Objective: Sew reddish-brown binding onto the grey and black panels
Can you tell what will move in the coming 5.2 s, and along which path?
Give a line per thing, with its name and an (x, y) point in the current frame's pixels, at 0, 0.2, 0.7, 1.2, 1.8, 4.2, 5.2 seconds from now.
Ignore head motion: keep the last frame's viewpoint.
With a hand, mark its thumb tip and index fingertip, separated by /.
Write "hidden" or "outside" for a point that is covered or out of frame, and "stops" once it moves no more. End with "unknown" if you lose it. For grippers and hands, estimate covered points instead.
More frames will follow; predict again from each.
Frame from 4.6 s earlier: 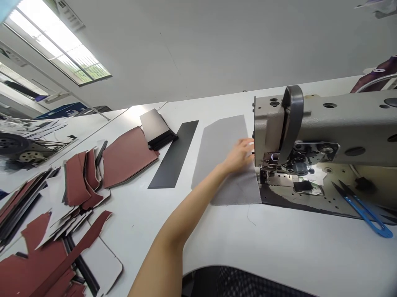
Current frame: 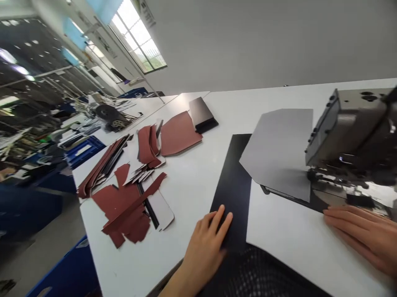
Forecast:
grey fabric panel: (280, 153) (280, 153) (280, 153) (269, 143) (265, 146) (263, 149) (262, 148)
long black panel strip: (234, 194) (232, 169) (293, 137) (291, 145) (286, 149) stops
left hand: (225, 252)/(233, 217) (193, 203)/(205, 183) (281, 176)/(291, 165) (279, 172)/(286, 162) (279, 175)/(285, 163) (292, 198)/(289, 194) (276, 178)/(281, 168)
right hand: (345, 239)/(324, 227) (348, 238)/(327, 226) (345, 236)/(327, 222) (324, 208)/(311, 200) (322, 207)/(310, 199) (316, 196)/(314, 202) (309, 201)/(303, 202)

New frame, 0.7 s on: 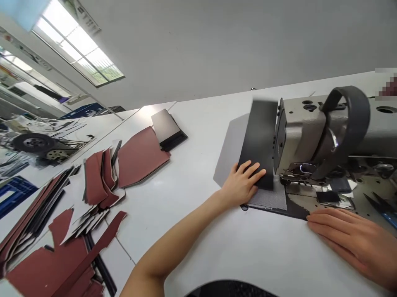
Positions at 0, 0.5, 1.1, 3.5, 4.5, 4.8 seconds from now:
grey fabric panel: (239, 153) (239, 152) (235, 156) (234, 160) stops
long black panel strip: (259, 144) (258, 153) (255, 158) (252, 159) stops
left hand: (257, 184)/(265, 171) (254, 181)/(259, 169) (254, 184)/(258, 170) (269, 209)/(267, 204) (252, 189)/(256, 176) (253, 188)/(260, 187)
right hand: (322, 240)/(305, 227) (299, 214)/(288, 207) (298, 212)/(286, 206) (291, 202)/(290, 210) (285, 208)/(280, 210) (283, 206)/(281, 210)

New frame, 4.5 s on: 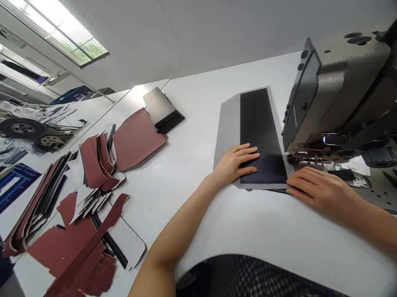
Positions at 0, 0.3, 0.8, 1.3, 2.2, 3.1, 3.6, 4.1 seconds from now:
grey fabric panel: (236, 139) (234, 140) (235, 138) (237, 138) (241, 130) (241, 125) (241, 122) (230, 137)
long black panel strip: (259, 137) (258, 137) (258, 136) (260, 136) (264, 126) (263, 122) (263, 121) (249, 127)
left hand: (257, 170)/(260, 156) (258, 169)/(266, 168) (272, 182)/(274, 183) (269, 184)/(287, 181) (269, 169)/(287, 176) (271, 158)/(288, 163) (269, 156)/(286, 161) (269, 162)/(287, 161)
right hand: (293, 189)/(287, 191) (291, 186)/(288, 191) (289, 180)/(287, 183) (317, 190)/(298, 188) (313, 182)/(289, 176) (311, 179)/(293, 175) unknown

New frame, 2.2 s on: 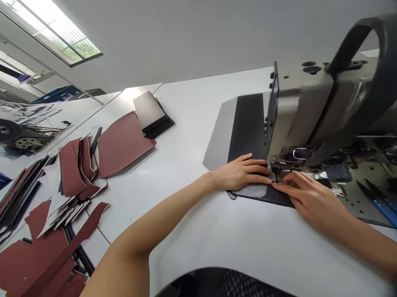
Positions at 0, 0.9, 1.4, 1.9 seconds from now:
grey fabric panel: (228, 139) (228, 133) (228, 130) (216, 145)
long black panel strip: (249, 135) (249, 131) (249, 130) (236, 135)
blue thread snips: (381, 204) (381, 204) (381, 204) outside
left hand: (254, 178)/(272, 185) (256, 166)/(272, 172) (255, 165)/(271, 170) (255, 170)/(272, 170)

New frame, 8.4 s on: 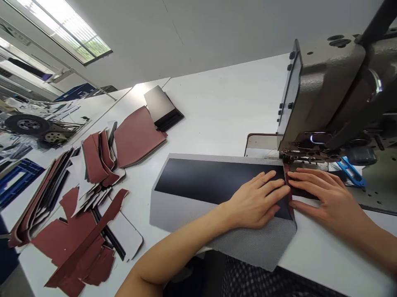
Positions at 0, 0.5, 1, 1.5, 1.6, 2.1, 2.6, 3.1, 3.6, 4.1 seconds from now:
grey fabric panel: (217, 210) (220, 210) (214, 208) (211, 205) (213, 202) (212, 191) (217, 172) (221, 176) stops
long black panel strip: (220, 183) (229, 183) (220, 183) (216, 179) (218, 179) (218, 168) (220, 154) (221, 155) stops
left hand: (277, 209)/(287, 190) (278, 211)/(283, 193) (276, 210)/(281, 192) (275, 208)/(281, 188) (276, 206)/(281, 187) (276, 192)/(281, 175) (275, 171)/(279, 162) (278, 176)/(291, 173) (292, 213)/(283, 184) (282, 184)/(278, 187)

